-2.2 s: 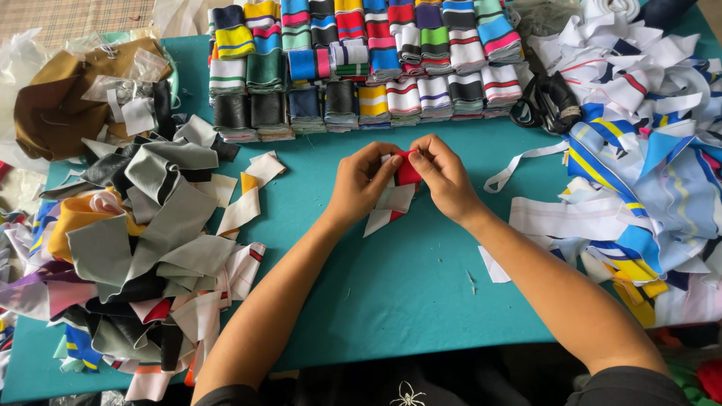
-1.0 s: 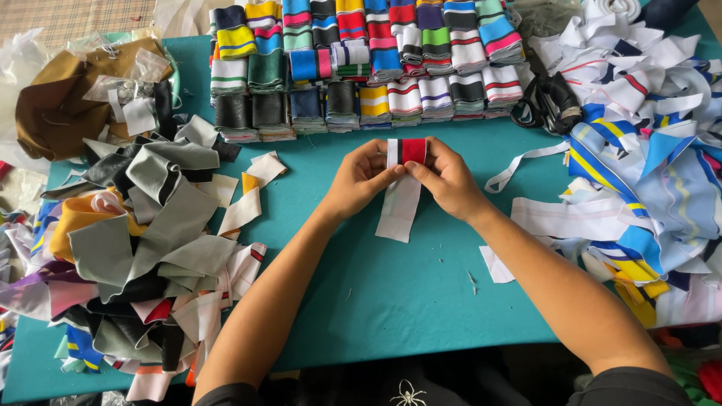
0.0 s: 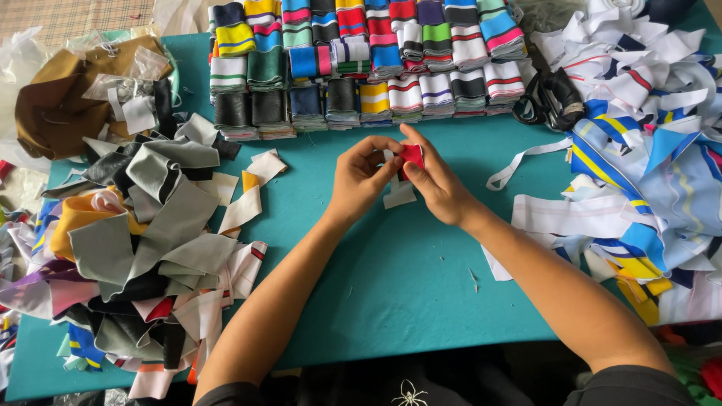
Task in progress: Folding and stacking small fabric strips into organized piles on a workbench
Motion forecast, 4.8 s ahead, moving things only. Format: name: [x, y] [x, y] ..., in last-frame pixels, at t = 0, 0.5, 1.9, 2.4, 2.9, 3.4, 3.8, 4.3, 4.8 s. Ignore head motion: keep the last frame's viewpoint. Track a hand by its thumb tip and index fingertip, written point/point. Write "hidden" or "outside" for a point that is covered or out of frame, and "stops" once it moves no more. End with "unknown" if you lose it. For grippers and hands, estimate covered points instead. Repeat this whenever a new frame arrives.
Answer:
red and white fabric strip with black stripe: [406, 169] [408, 160] [402, 149] [420, 123] [384, 87] [375, 91] stops
left hand: [401, 159]/[400, 148] [412, 159]/[409, 159] [393, 154]/[393, 149] [416, 186]/[406, 185] [419, 193]/[407, 192] stops
right hand: [407, 163]/[402, 126] [415, 152]/[410, 147] [416, 149]/[409, 162] [424, 117]/[425, 122] [387, 76]/[392, 85] [384, 86]/[383, 90] [383, 91]/[388, 96] [376, 97]/[378, 89] [397, 100]/[381, 83]

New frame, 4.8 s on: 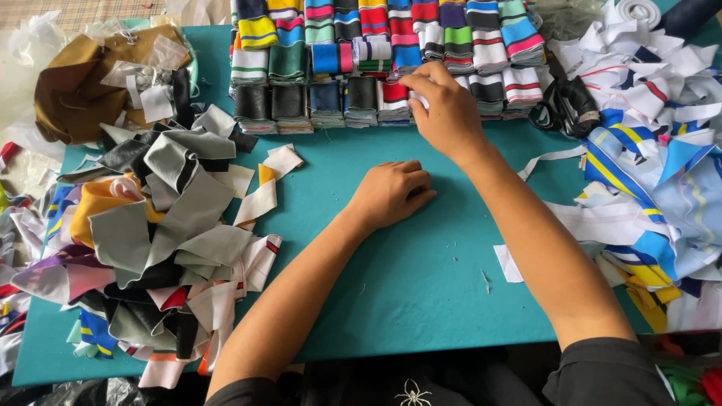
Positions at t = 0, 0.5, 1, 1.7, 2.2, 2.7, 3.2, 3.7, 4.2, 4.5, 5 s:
black fabric strip with grey back: [180, 160] [180, 160] [180, 160] [180, 160] [262, 146] [406, 192] [394, 188] [443, 148] [410, 180] [414, 195] [416, 189]
left hand: [431, 193]/[421, 191] [430, 195]/[419, 191] [431, 195]/[420, 191] [260, 148]/[260, 133] [266, 131]/[259, 143] [414, 178]/[418, 163] [410, 179]/[408, 162] [357, 200]/[357, 209] [398, 196]/[407, 184] [405, 215]/[420, 151] [398, 204]/[386, 180]
right hand: [415, 100]/[401, 82] [427, 135]/[386, 95] [433, 128]/[414, 84] [428, 162]/[423, 156] [428, 162]/[424, 157] [421, 174]/[417, 178] [423, 156]/[423, 155] [527, 96]/[531, 99] [437, 171]/[436, 163] [459, 162]/[437, 147] [426, 180]/[432, 156]

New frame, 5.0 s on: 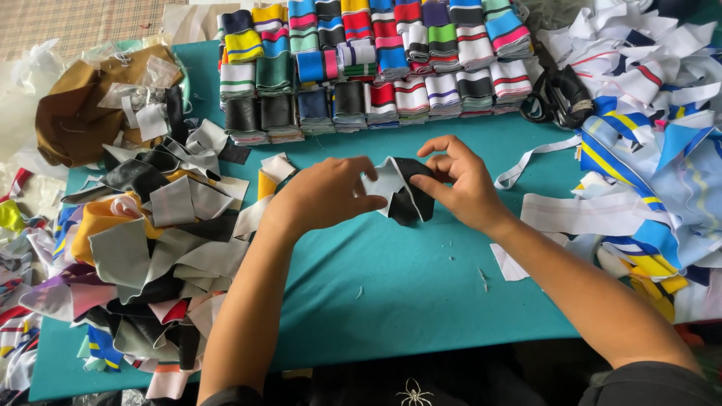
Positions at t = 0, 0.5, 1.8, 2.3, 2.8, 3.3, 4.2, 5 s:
black fabric strip with grey back: [400, 191] [419, 180] [396, 225] stops
left hand: [386, 206]/[375, 182] [407, 209]/[405, 206] [395, 171]/[395, 175] [392, 163]/[392, 179] [393, 167]/[398, 167] stops
right hand: [415, 181]/[420, 156] [457, 132]/[453, 122] [396, 173]/[396, 182] [401, 174]/[398, 173] [407, 158]/[397, 165] [402, 177]/[404, 169] [403, 170]/[398, 173] [403, 167]/[399, 173]

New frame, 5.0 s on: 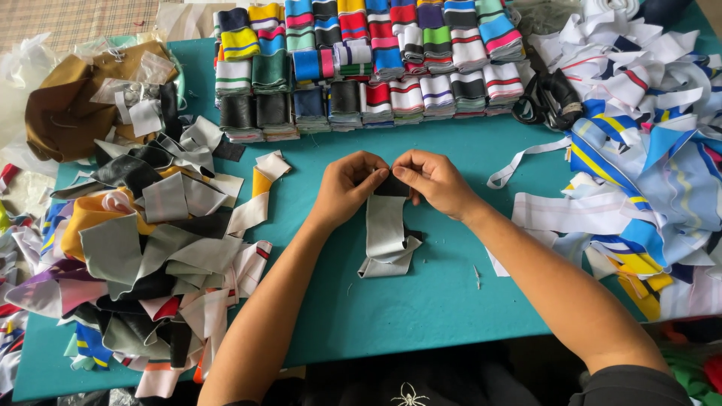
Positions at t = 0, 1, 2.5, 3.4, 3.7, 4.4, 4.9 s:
black fabric strip with grey back: [386, 224] [389, 220] [389, 211] stops
left hand: [386, 170]/[387, 169] [386, 168]/[388, 164] [389, 173]/[388, 175] [386, 176]/[385, 154] [392, 178]/[386, 179] [379, 171]/[382, 171] [376, 166]/[385, 168]
right hand: [395, 167]/[391, 174] [400, 163]/[395, 168] [396, 169]/[394, 168] [395, 169]/[390, 162] [398, 162]/[395, 160] [398, 165]/[393, 162] [411, 164]/[396, 161]

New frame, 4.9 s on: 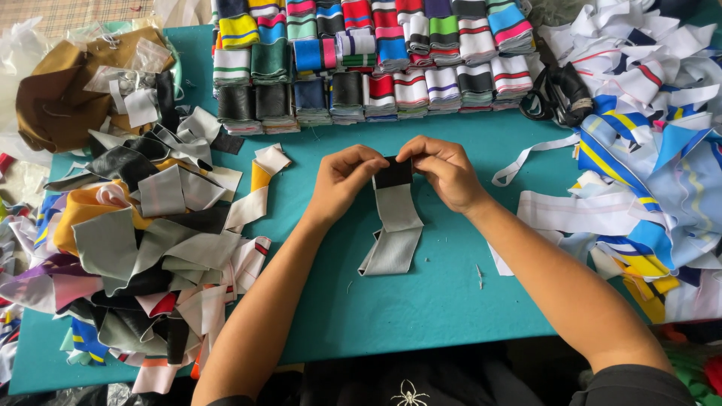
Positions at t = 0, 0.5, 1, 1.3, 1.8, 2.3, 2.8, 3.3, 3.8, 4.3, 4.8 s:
black fabric strip with grey back: [395, 209] [397, 206] [400, 202] [397, 202] [396, 208] [390, 209] [419, 174] [395, 211] [396, 213] [393, 209] [393, 215]
left hand: [380, 161]/[389, 164] [392, 174]/[388, 150] [396, 169]/[393, 166] [391, 161]/[389, 161] [368, 160]/[382, 158] [388, 166]/[390, 154] [401, 218]/[420, 219] [388, 167]/[382, 142] [396, 169]/[397, 172] [386, 163]/[381, 170] [375, 163]/[389, 163]
right hand: [415, 159]/[400, 156] [400, 161]/[395, 153] [399, 158]/[394, 158] [397, 163]/[394, 159] [408, 157]/[398, 151] [399, 158]/[391, 153] [457, 110]/[459, 109] [407, 154]/[406, 147] [404, 156]/[399, 153] [398, 158]/[398, 158] [415, 163]/[401, 158]

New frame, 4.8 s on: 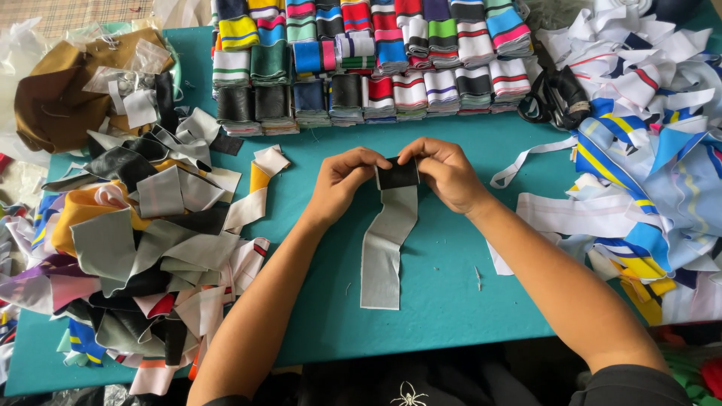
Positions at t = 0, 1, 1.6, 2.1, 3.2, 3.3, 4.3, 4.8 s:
black fabric strip with grey back: [393, 217] [390, 221] [392, 214] [388, 219] [390, 211] [390, 210] [391, 196] [391, 200]
left hand: [375, 165]/[389, 165] [386, 162]/[387, 161] [392, 172]/[386, 176] [384, 166]/[390, 161] [392, 168]/[384, 165] [388, 166]/[382, 173] [379, 163]/[386, 155] [389, 168]/[388, 162]
right hand: [414, 164]/[401, 160] [396, 160]/[388, 161] [406, 155]/[400, 155] [402, 163]/[397, 156] [403, 156]/[395, 157] [403, 157]/[395, 157] [414, 157]/[398, 135] [402, 165]/[395, 158]

